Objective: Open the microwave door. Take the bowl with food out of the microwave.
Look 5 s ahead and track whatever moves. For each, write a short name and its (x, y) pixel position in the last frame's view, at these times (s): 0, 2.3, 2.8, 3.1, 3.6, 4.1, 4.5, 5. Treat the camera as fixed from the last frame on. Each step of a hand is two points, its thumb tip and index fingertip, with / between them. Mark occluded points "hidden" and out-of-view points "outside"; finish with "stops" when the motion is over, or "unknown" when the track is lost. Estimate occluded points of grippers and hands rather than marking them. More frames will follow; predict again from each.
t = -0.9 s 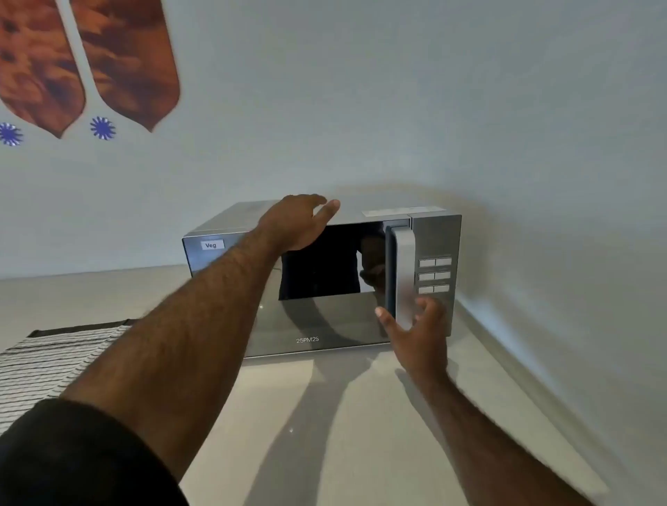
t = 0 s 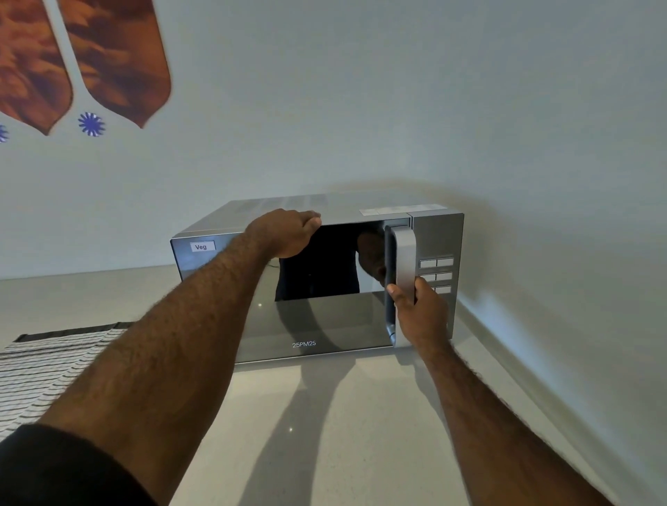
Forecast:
microwave door: (299, 292) hidden hidden hidden (88, 399) stops

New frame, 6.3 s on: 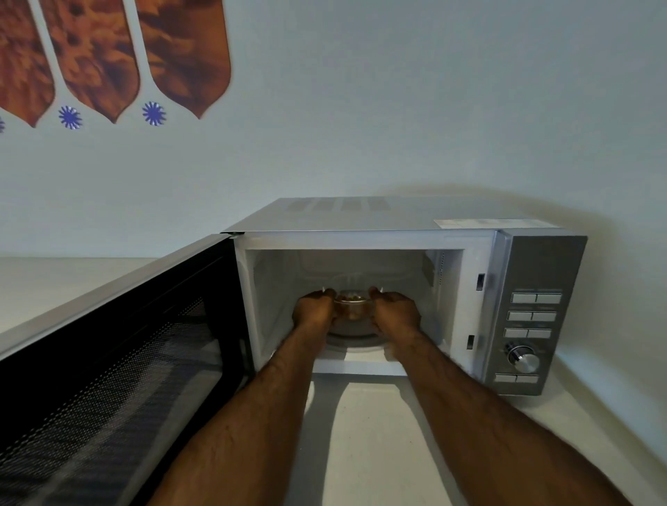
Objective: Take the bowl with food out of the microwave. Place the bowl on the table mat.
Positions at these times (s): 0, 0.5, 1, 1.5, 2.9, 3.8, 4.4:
glass bowl with orange food: (353, 305) (365, 319) (377, 360) (366, 413) outside outside outside
left hand: (331, 289)/(334, 297) (335, 307)/(346, 309) (342, 354)/(353, 350) (327, 418)/(344, 411) unknown
right hand: (371, 286)/(369, 302) (390, 300)/(395, 306) (404, 342)/(401, 341) (396, 403)/(395, 397) unknown

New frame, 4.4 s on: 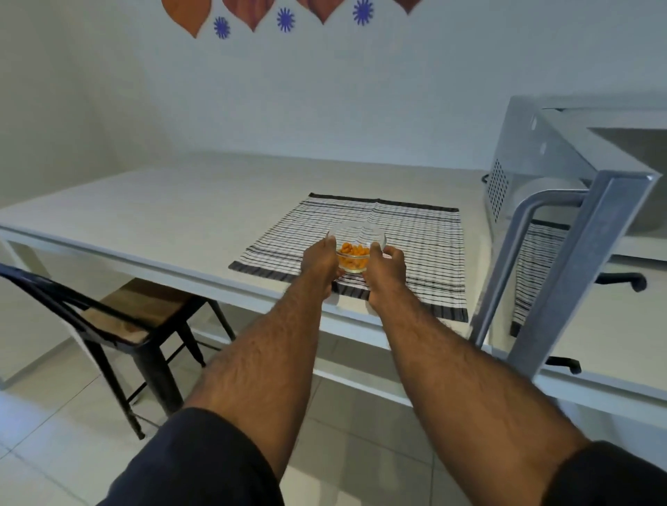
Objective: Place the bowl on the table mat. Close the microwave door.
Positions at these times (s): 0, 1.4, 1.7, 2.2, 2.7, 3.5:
microwave door: (558, 245) (516, 224) (550, 236) (613, 225) (596, 213) (568, 199)
left hand: (332, 237)/(343, 248) (492, 309)/(506, 300) (547, 344)/(539, 309) outside outside outside
right hand: (375, 242)/(380, 247) (527, 315)/(646, 281) (591, 352)/outside outside outside outside

